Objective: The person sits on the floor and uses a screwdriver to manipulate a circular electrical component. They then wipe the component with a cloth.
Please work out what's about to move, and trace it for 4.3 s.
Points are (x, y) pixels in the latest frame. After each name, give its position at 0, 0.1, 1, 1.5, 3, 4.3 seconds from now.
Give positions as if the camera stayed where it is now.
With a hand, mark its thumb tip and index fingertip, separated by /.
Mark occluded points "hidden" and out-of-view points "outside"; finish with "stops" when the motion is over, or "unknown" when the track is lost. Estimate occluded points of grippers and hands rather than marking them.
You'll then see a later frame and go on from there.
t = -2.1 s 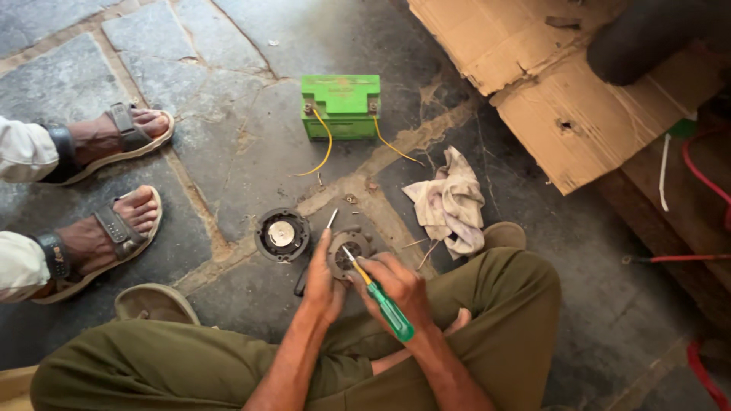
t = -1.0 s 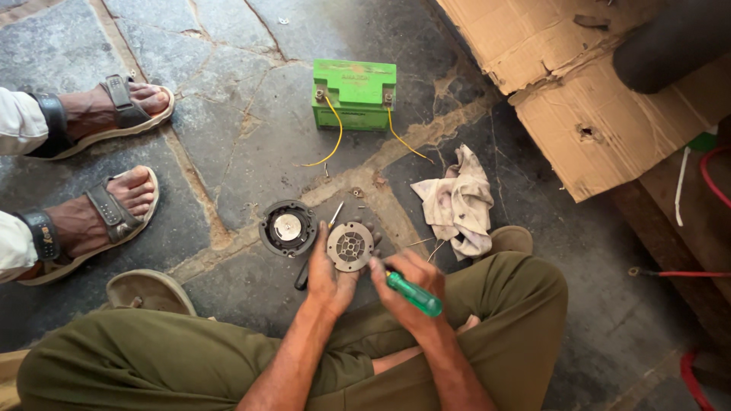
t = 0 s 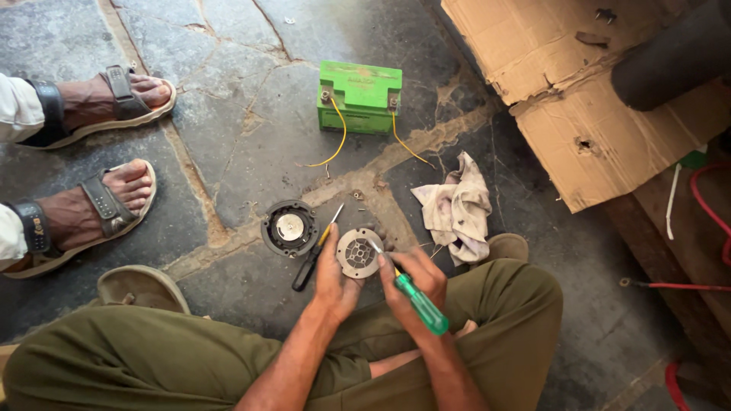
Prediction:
green-handled screwdriver: (410, 290) (404, 293) (401, 292) (395, 295) (365, 319) (399, 300)
right hand: (383, 257)/(391, 253) (376, 262)/(382, 258) (367, 265)/(370, 261) (365, 269)/(371, 261) (357, 298)/(354, 276) (373, 272)/(378, 265)

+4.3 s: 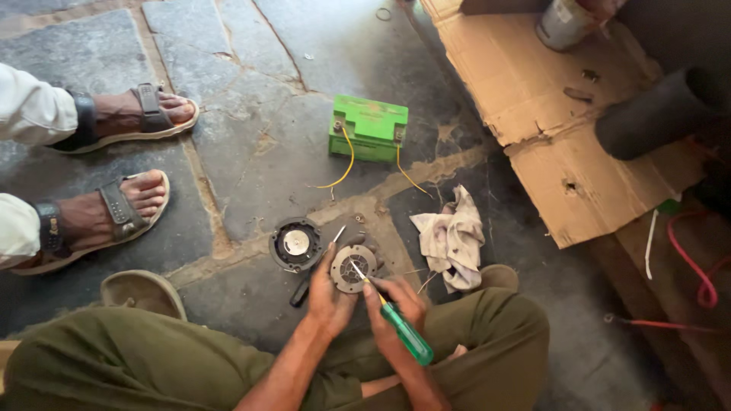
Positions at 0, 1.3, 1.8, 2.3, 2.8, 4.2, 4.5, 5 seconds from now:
green-handled screwdriver: (392, 315) (392, 304) (399, 300) (493, 242) (498, 239) (425, 299) (432, 292) (425, 287)
round grey grille component: (354, 268) (360, 269) (360, 270) (369, 274) (381, 274) (372, 270) (374, 267) (369, 262)
dirty white cloth: (451, 240) (451, 240) (451, 240) (446, 232) (445, 234) (401, 259) (404, 255) (404, 251)
left hand: (331, 246)/(359, 241) (332, 246)/(368, 245) (335, 247)/(368, 246) (349, 247)/(381, 249) (370, 247)/(394, 252) (358, 241)/(398, 244) (379, 258)/(384, 242) (374, 259)/(384, 248)
right hand: (368, 287)/(372, 280) (368, 277)/(375, 278) (374, 278)/(385, 283) (466, 231)/(473, 241) (474, 231)/(483, 238) (393, 283)/(401, 273) (404, 271)/(408, 264) (402, 269)/(406, 263)

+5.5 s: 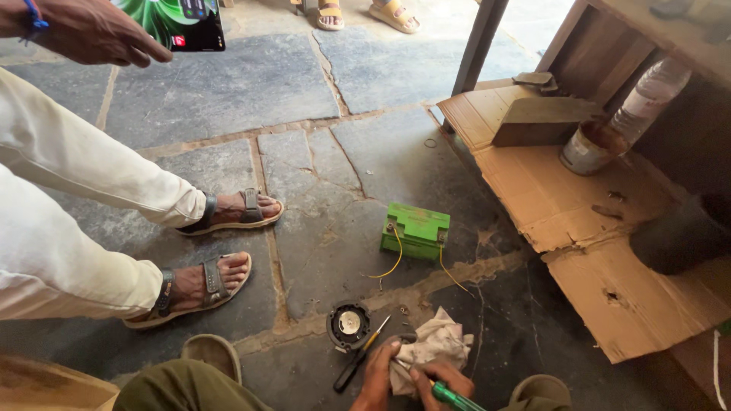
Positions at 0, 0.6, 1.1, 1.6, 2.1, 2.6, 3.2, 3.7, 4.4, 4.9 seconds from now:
green-handled screwdriver: (443, 392) (452, 400) (461, 385) (432, 407) (467, 388) (457, 392) (461, 389) (461, 381) (454, 389) (466, 392)
round grey grille component: (399, 352) (397, 361) (404, 364) (410, 368) (402, 361) (403, 358) stops
left hand: (393, 344)/(407, 340) (376, 335)/(409, 335) (384, 339)/(413, 341) (396, 343)/(418, 350) (377, 333)/(413, 334) (380, 331)/(412, 334) (381, 331)/(410, 334) (381, 332)/(408, 335) (379, 331)/(417, 334) (380, 330)/(408, 332)
right hand: (416, 370)/(420, 368) (417, 372)/(425, 371) (429, 364)/(427, 376) (417, 374)/(425, 381) (442, 363)/(440, 376) (431, 367)/(436, 380) (433, 365)/(438, 377) (428, 365)/(423, 371) (427, 368)/(423, 374) (435, 364)/(434, 368)

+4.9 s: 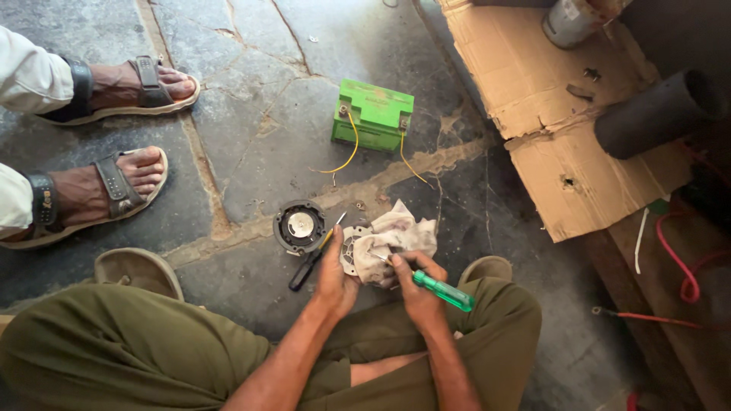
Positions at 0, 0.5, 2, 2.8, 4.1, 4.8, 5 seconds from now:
green-handled screwdriver: (427, 282) (413, 294) (430, 268) hidden (423, 266) (427, 272) (420, 274)
round grey grille component: (358, 250) (356, 254) (359, 266) hidden (360, 252) stops
left hand: (335, 228)/(366, 228) (340, 231)/(368, 234) (350, 238)/(366, 259) outside (345, 232)/(372, 236) (338, 229)/(373, 229) (337, 227)/(376, 229)
right hand: (397, 259)/(395, 262) (380, 269)/(384, 263) (395, 256)/(392, 271) (364, 197)/(365, 200) (385, 249)/(385, 253) (392, 253)/(385, 261) (388, 255)/(389, 257)

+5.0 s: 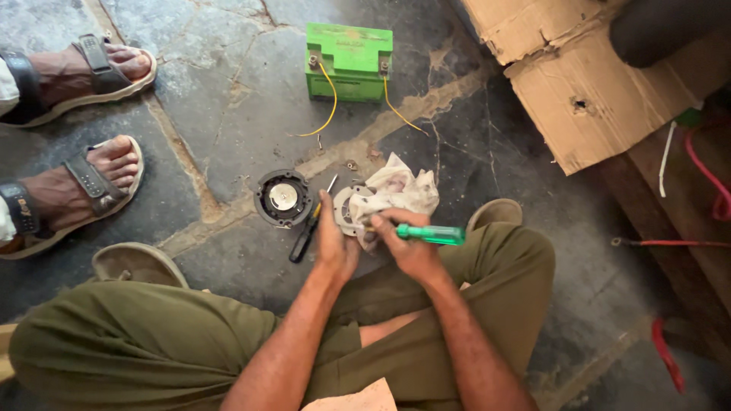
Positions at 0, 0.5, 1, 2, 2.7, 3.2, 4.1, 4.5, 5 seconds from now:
green-handled screwdriver: (415, 232) (422, 224) (426, 220) (407, 249) (431, 223) (404, 252) (397, 267) (400, 260) (415, 255)
left hand: (322, 192)/(365, 188) (321, 196)/(358, 189) (323, 196)/(365, 193) (321, 197)/(356, 189) (362, 209)/(362, 190) (356, 204)/(359, 188) (360, 203)/(360, 188) (360, 204)/(358, 190) (373, 210)/(373, 196)
right hand: (377, 216)/(380, 217) (385, 210)/(383, 221) (391, 207)/(387, 223) (372, 225)/(376, 224) (405, 201)/(400, 205) (369, 232)/(374, 216) (370, 236)/(370, 218) (376, 233)/(377, 218) (388, 226)/(389, 215)

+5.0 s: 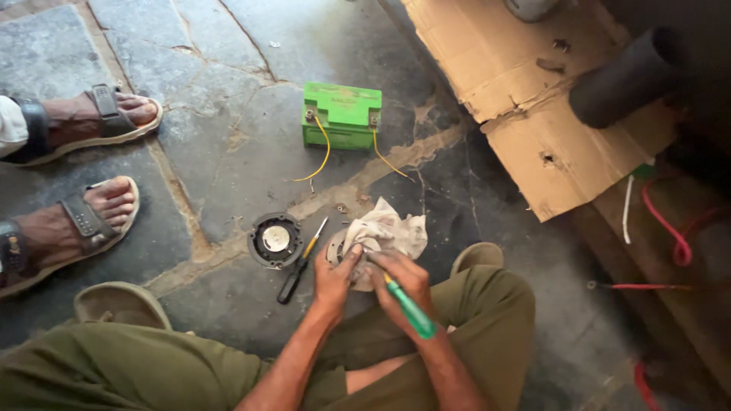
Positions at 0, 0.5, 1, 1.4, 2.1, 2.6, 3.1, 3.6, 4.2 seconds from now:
green-handled screwdriver: (399, 295) (406, 279) (425, 268) (421, 264) (412, 273) (419, 275) (414, 275) (411, 278) (400, 285)
left hand: (359, 249)/(359, 236) (362, 249)/(358, 234) (367, 251)/(361, 235) (360, 249)/(357, 236) (346, 243)/(360, 236) (356, 252)/(360, 238) (356, 261)/(362, 239) (363, 252)/(359, 238) (358, 248)/(355, 236)
right hand: (374, 266)/(374, 256) (380, 254)/(383, 254) (397, 247)/(385, 249) (392, 244)/(377, 246) (382, 249)/(378, 252) (388, 248)/(380, 252) (381, 250)/(379, 257) (374, 256)/(373, 256) (370, 262)/(371, 254)

